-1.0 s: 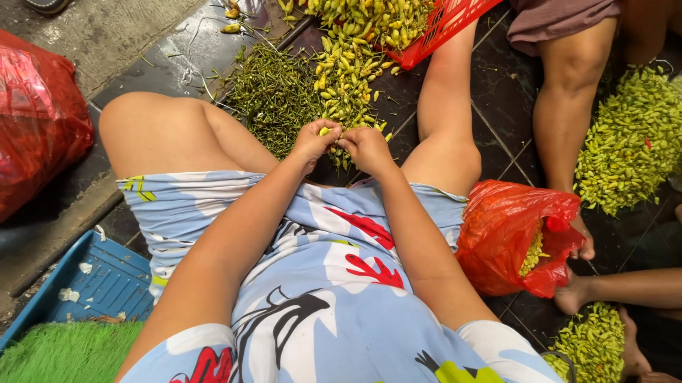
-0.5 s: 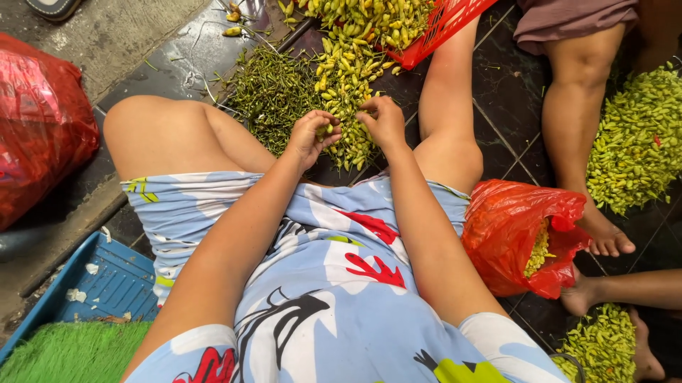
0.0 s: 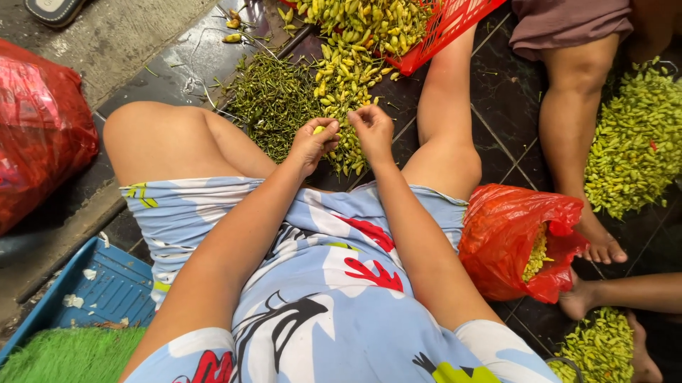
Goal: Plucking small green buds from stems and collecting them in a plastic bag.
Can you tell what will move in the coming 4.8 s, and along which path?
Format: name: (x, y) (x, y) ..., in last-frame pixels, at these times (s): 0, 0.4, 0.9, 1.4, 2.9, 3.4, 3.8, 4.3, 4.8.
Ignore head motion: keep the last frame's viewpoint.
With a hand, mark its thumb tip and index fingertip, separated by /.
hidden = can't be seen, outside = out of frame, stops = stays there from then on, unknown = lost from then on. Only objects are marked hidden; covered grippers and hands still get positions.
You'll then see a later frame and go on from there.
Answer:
left hand: (338, 123)/(335, 122) (338, 125)/(339, 125) (330, 122)/(328, 123) (349, 132)/(342, 126) (327, 114)/(326, 121) (326, 115)/(327, 117) (338, 125)/(335, 125) (348, 137)/(345, 129) (336, 117)/(334, 127)
right hand: (350, 113)/(353, 113) (353, 117)/(355, 112) (347, 125)/(346, 118) (350, 119)/(351, 121) (358, 111)/(356, 114) (358, 131)/(362, 127) (343, 122)/(348, 121) (367, 111)/(365, 115) (366, 144)/(371, 132)

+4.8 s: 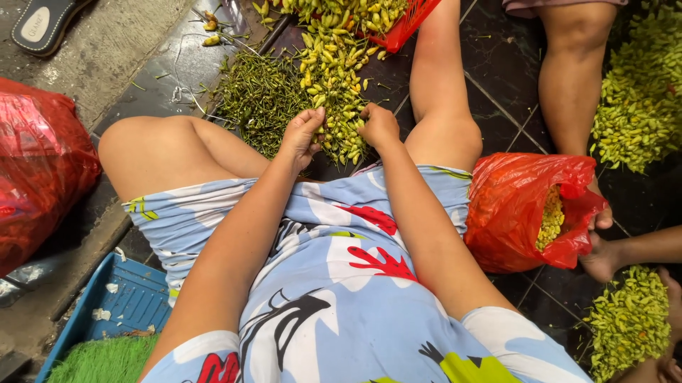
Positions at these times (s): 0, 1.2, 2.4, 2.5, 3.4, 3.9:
handful of small green chili buds: (315, 135) (318, 126) (310, 126) (312, 131) (307, 124) (308, 132)
left hand: (323, 107)/(323, 117) (331, 121)/(332, 115) (312, 104)/(322, 106) (317, 107)/(321, 109) (325, 115)/(325, 112) (310, 104)/(309, 108)
right hand: (360, 129)/(364, 117) (328, 119)/(332, 107) (345, 114)/(348, 111) (341, 121)/(344, 116) (328, 118)/(331, 127) (341, 130)/(339, 127)

